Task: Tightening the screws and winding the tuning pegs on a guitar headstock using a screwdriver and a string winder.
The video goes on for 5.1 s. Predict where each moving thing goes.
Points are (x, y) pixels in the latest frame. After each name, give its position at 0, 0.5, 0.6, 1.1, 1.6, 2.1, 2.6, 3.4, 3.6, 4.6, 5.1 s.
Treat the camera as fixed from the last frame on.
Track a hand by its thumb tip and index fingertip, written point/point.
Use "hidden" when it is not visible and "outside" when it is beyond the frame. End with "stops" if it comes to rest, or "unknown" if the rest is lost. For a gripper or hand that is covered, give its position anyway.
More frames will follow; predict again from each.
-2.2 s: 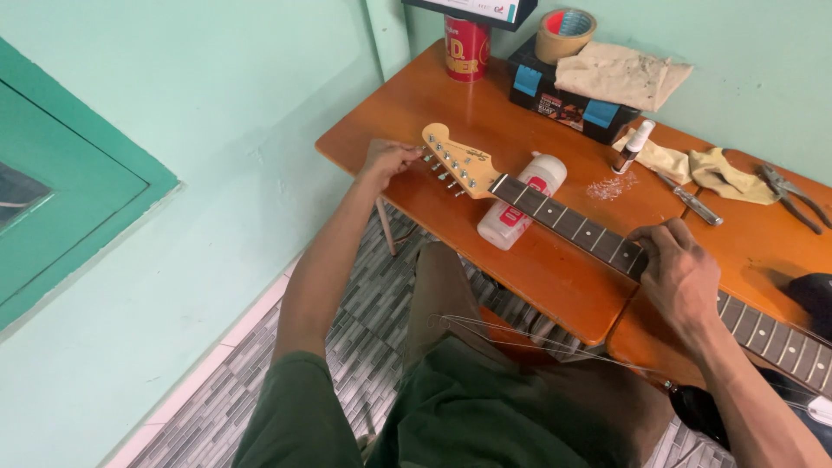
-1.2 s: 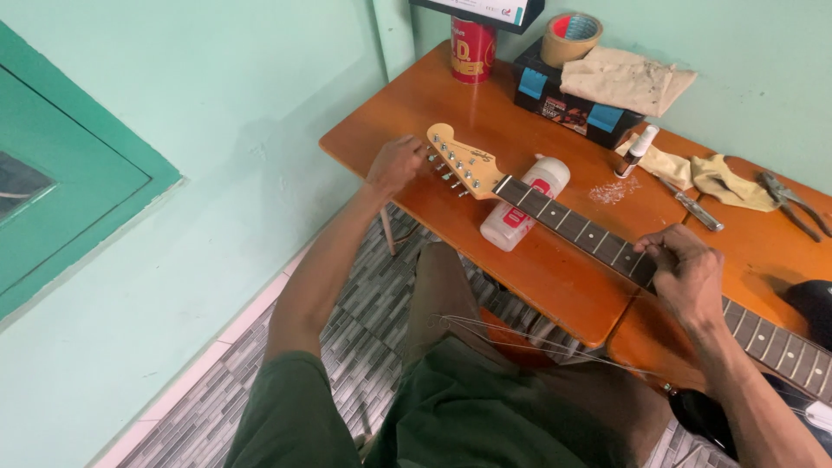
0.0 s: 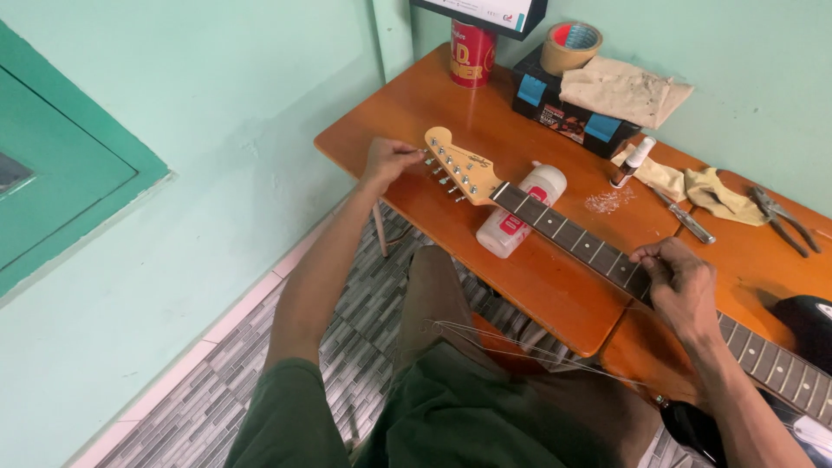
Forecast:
left hand: (425, 155)/(422, 153) (426, 152)/(423, 159) (427, 153)/(423, 157) (422, 145)/(422, 157) (420, 161)/(416, 167) (425, 152)/(417, 153) (415, 157)/(421, 148) (420, 148)/(417, 158) (416, 147)/(420, 163) (419, 152)/(418, 154) (409, 169)/(418, 158)
right hand: (648, 260)/(634, 260) (651, 257)/(636, 259) (650, 259)/(636, 260) (653, 257)/(639, 259) (651, 257)/(638, 260) (648, 258)/(635, 260) (650, 264)/(634, 266) (501, 220)/(503, 181) (493, 210)/(492, 175) (492, 207)/(493, 183) (493, 207)/(493, 182)

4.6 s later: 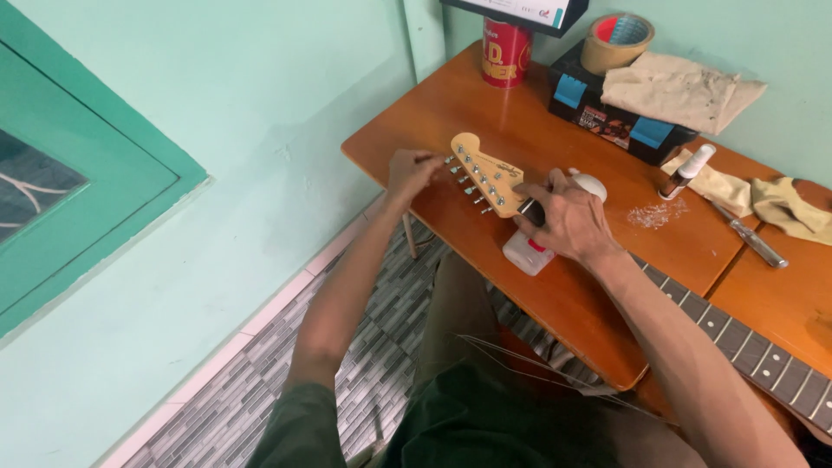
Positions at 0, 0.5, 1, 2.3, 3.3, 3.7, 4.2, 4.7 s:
left hand: (444, 161)/(444, 162) (435, 177)/(444, 166) (449, 160)/(446, 167) (437, 148)/(442, 168) (449, 166)/(447, 163) (444, 151)/(444, 163) (448, 164)/(444, 164) (438, 168)/(443, 163)
right hand: (518, 221)/(520, 195) (519, 222)/(520, 195) (517, 219)/(524, 195) (530, 200)/(537, 202) (528, 202)/(539, 209) stops

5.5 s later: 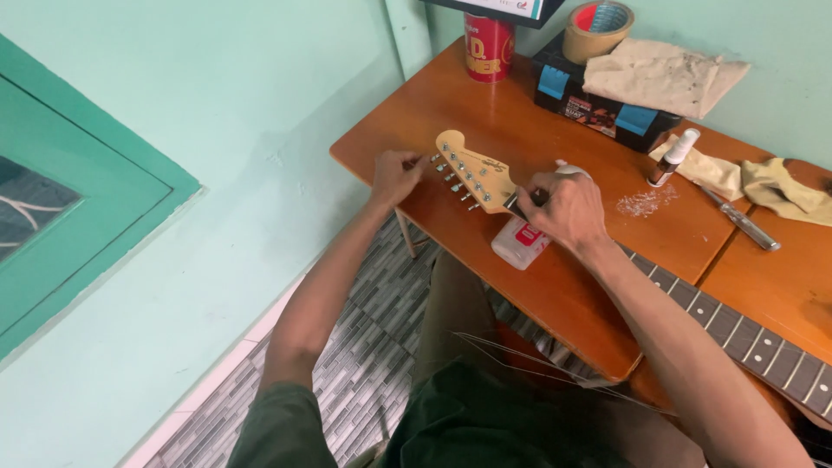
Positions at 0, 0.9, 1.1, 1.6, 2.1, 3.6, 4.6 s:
left hand: (428, 158)/(427, 162) (434, 164)/(434, 159) (422, 157)/(427, 164) (441, 156)/(433, 160) (430, 155)/(433, 166) (429, 175)/(432, 169) (435, 160)/(431, 162)

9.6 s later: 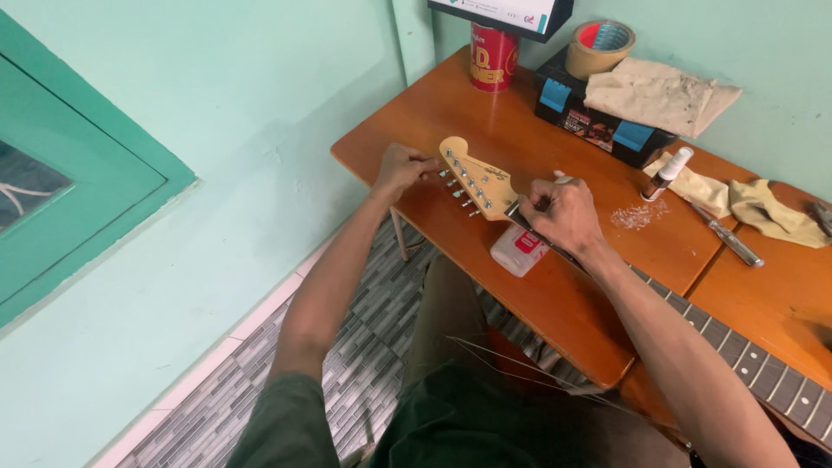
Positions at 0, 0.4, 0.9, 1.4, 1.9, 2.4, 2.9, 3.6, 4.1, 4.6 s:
left hand: (441, 162)/(437, 163) (427, 166)/(426, 179) (431, 174)/(434, 170) (448, 163)/(438, 165) (425, 165)/(428, 164) (431, 182)/(435, 171) (438, 166)/(438, 161) (430, 177)/(436, 170) (439, 160)/(433, 163) (437, 170)/(440, 164)

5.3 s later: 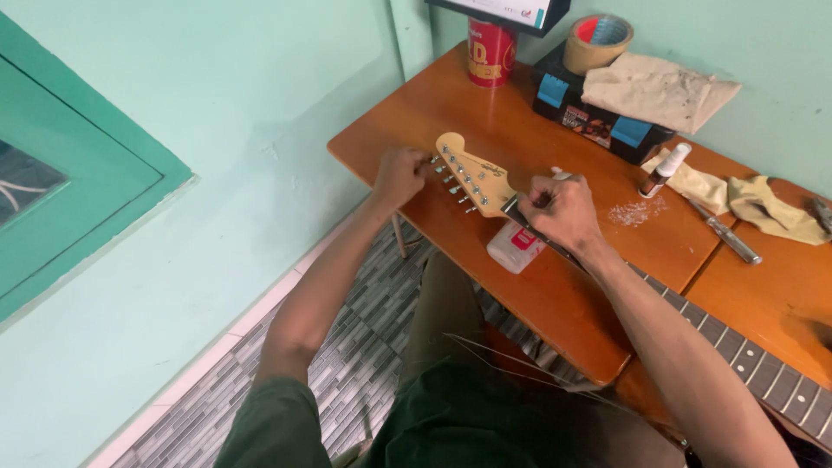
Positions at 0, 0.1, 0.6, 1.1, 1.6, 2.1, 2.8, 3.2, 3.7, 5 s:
left hand: (425, 164)/(425, 169) (427, 159)/(427, 170) (419, 173)/(424, 168) (419, 181)/(426, 173) (436, 161)/(432, 164) (424, 164)/(425, 163) (435, 168)/(433, 163) (436, 164)/(431, 162) (437, 159)/(438, 169) (433, 158)/(432, 163)

